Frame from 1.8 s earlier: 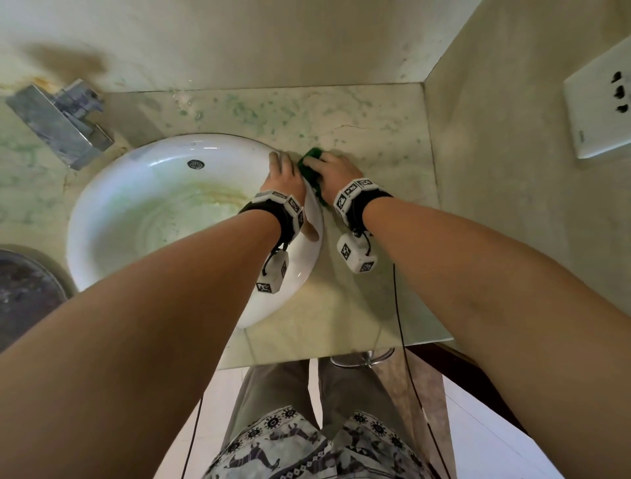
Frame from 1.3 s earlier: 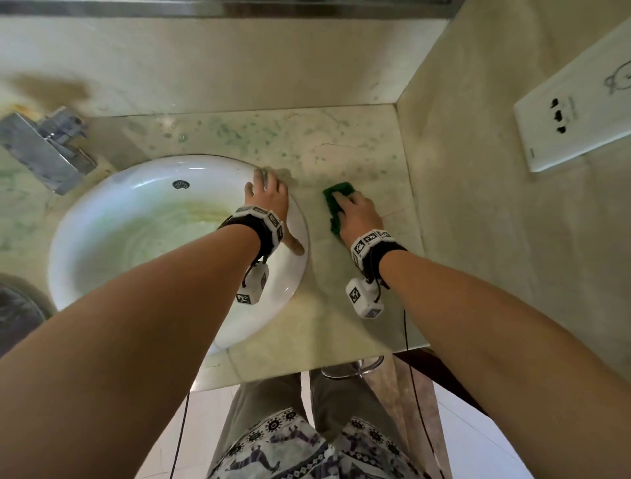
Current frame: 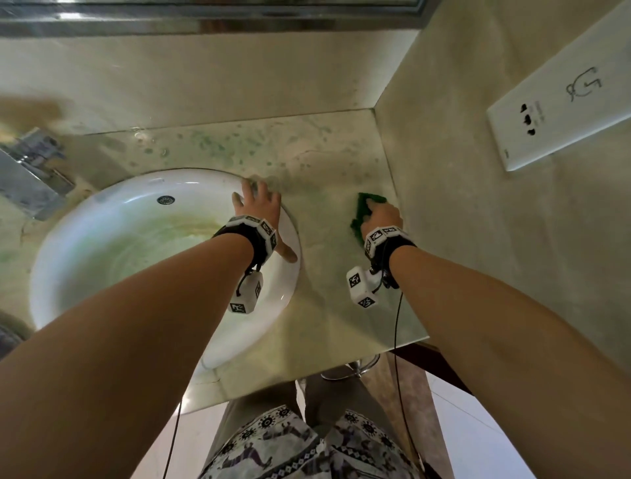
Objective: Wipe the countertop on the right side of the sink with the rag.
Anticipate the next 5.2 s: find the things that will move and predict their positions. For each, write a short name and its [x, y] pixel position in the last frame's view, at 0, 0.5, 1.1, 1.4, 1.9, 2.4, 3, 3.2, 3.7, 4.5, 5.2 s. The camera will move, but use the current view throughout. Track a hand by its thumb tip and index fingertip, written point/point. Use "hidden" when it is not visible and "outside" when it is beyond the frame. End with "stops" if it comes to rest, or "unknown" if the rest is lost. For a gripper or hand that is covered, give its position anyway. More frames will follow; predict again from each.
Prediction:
green rag: [366, 211] [368, 172] [382, 169] [374, 145] [314, 196] [306, 183] [312, 189] [294, 195] [276, 181] [258, 169] [293, 181]
left hand: [298, 259]/[272, 194] [298, 260]/[272, 195] [297, 260]/[271, 195] [296, 260]/[270, 198] [298, 260]/[273, 200] [295, 258]/[269, 199] [257, 199]/[196, 178] [258, 199]/[198, 175] [261, 198]/[200, 173] [259, 196]/[196, 164] [264, 196]/[197, 170]
right hand: [366, 219]/[371, 200] [357, 183]/[375, 160] [368, 185]/[388, 162] [361, 165]/[373, 139] [326, 206]/[306, 193] [318, 197]/[298, 178] [319, 201]/[308, 180] [307, 208]/[286, 194] [279, 195]/[270, 183] [244, 184]/[248, 174] [305, 194]/[283, 180]

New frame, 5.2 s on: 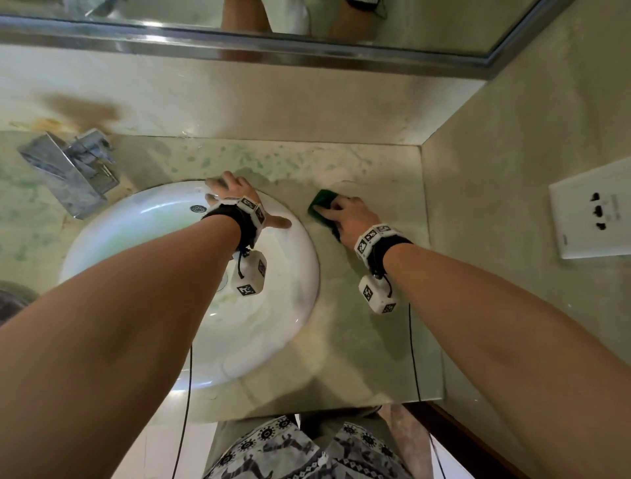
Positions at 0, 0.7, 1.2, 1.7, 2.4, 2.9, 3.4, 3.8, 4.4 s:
green rag: [324, 208] [314, 207] [383, 167] [331, 153] [351, 150] [295, 171] [305, 154] [272, 162] [275, 172]
left hand: [293, 222]/[234, 184] [293, 221]/[236, 184] [292, 222]/[235, 186] [293, 223]/[236, 186] [291, 224]/[237, 187] [292, 222]/[237, 184] [292, 223]/[236, 183] [292, 223]/[234, 180] [264, 212]/[221, 182]
right hand: [334, 223]/[314, 206] [324, 224]/[304, 201] [372, 191]/[378, 159] [328, 172]/[325, 145] [341, 172]/[348, 145] [308, 187]/[284, 168] [309, 177]/[299, 147] [279, 177]/[264, 160] [282, 193]/[264, 165]

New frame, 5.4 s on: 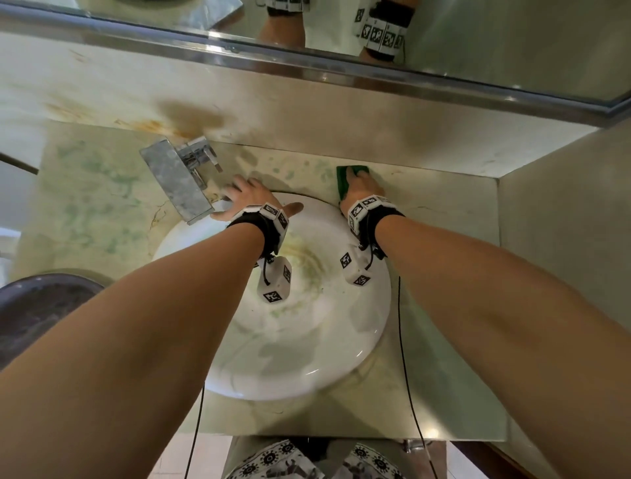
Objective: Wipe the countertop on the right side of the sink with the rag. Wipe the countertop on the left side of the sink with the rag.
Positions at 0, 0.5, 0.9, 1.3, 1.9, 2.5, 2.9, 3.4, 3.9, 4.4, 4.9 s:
green rag: [349, 178] [308, 167] [347, 171] [291, 164] [279, 163] [279, 162] [224, 168] [285, 162] [278, 213] [208, 294] [94, 314]
left hand: [302, 205]/[246, 182] [303, 202]/[244, 183] [303, 203]/[244, 185] [303, 203]/[245, 181] [246, 237]/[202, 213] [187, 232]/[184, 217] [184, 233]/[183, 216] [184, 233]/[186, 218] [194, 253]/[183, 232] [189, 284]/[168, 247] [61, 299]/[52, 283]
right hand: [347, 199]/[352, 166] [315, 180]/[302, 159] [351, 188]/[345, 162] [299, 178]/[287, 156] [286, 181]/[274, 157] [288, 181]/[278, 154] [238, 180]/[235, 163] [290, 177]/[288, 160] [291, 222]/[280, 199] [209, 288]/[193, 270] [77, 304]/[85, 300]

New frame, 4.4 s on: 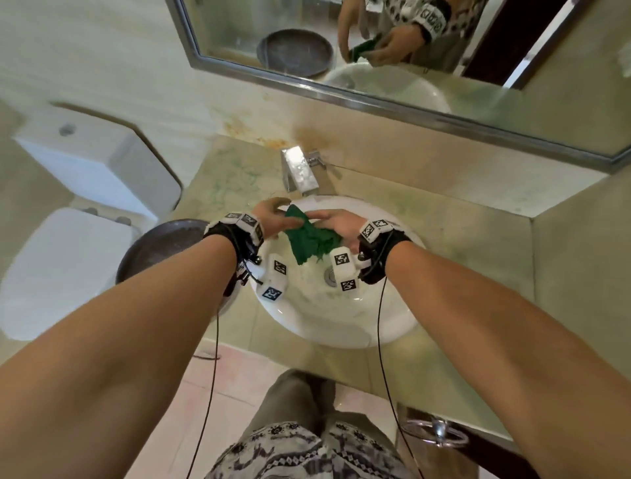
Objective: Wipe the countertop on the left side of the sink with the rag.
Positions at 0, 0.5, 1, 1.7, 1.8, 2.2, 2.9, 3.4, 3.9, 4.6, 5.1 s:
green rag: [310, 237] [253, 221] [213, 191] [255, 141] [257, 147] [264, 156] [246, 174] [250, 150] [232, 167] [220, 146] [212, 167]
left hand: [305, 221]/[291, 204] [244, 205]/[239, 197] [192, 176]/[191, 173] [213, 195]/[197, 166] [217, 201]/[199, 167] [217, 218]/[205, 171] [216, 217]/[203, 169] [214, 218]/[203, 170] [214, 217]/[201, 169] [215, 219]/[202, 171] [211, 217]/[194, 177]
right hand: [313, 231]/[303, 221] [251, 209]/[248, 214] [213, 186]/[214, 186] [261, 149]/[266, 141] [263, 157]/[266, 141] [263, 167]/[267, 150] [252, 184]/[246, 169] [250, 160]/[254, 147] [239, 175]/[231, 167] [222, 154]/[223, 151] [225, 175]/[208, 168]

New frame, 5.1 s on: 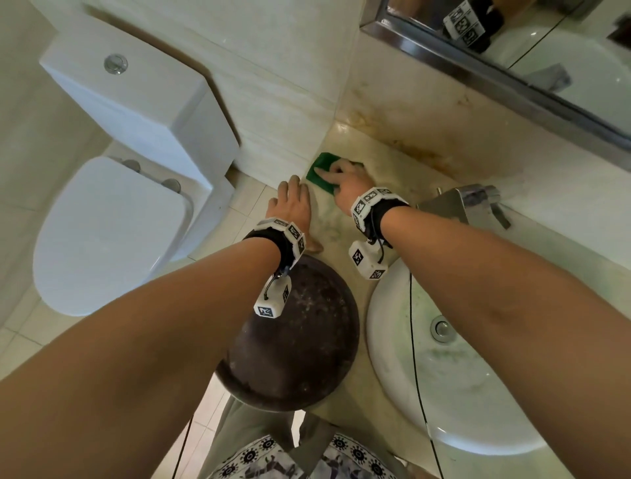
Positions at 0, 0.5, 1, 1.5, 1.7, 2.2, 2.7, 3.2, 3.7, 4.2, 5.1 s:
green rag: [324, 171] [358, 184] [332, 185] [351, 229] [351, 224] [335, 208] [309, 225] [350, 228] [358, 224] [360, 210] [354, 257]
left hand: [323, 252]/[301, 185] [319, 257]/[307, 185] [319, 257]/[307, 183] [337, 211]/[329, 188] [361, 229]/[338, 204] [333, 224]/[332, 181] [301, 246]/[316, 206] [347, 247]/[358, 205] [346, 245]/[358, 187] [321, 258]/[326, 187] [320, 258]/[328, 187]
right hand: [341, 186]/[316, 171] [366, 201]/[355, 181] [343, 202]/[323, 183] [363, 207]/[352, 201] [391, 206]/[385, 182] [374, 214]/[376, 184] [374, 214]/[374, 185] [376, 213]/[377, 182] [381, 208]/[375, 185] [361, 217]/[352, 194] [362, 264]/[340, 252]

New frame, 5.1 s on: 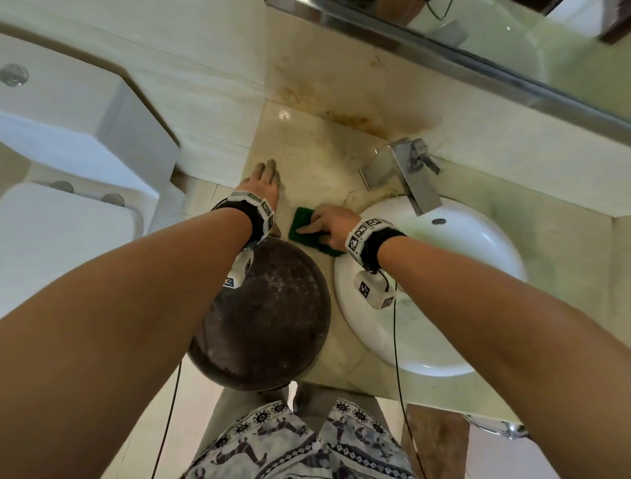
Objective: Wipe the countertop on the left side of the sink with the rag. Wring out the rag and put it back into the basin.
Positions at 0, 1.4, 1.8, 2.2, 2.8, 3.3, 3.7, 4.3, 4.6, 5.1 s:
green rag: [312, 230] [311, 220] [354, 221] [386, 214] [489, 242] [553, 275] [569, 274] [542, 230] [522, 229] [540, 245]
left hand: [279, 237]/[273, 168] [283, 229]/[295, 179] [343, 218]/[342, 185] [386, 196]/[375, 192] [504, 230]/[478, 217] [616, 282]/[562, 269] [599, 299]/[578, 288] [526, 245]/[512, 233] [503, 224]/[482, 208] [512, 230]/[502, 240]
right hand: [320, 235]/[297, 228] [321, 225]/[312, 213] [359, 192]/[348, 193] [400, 215]/[405, 208] [518, 244]/[505, 232] [580, 259]/[573, 223] [594, 256]/[591, 228] [559, 237]/[575, 239] [532, 256]/[550, 253] [537, 279]/[560, 278]

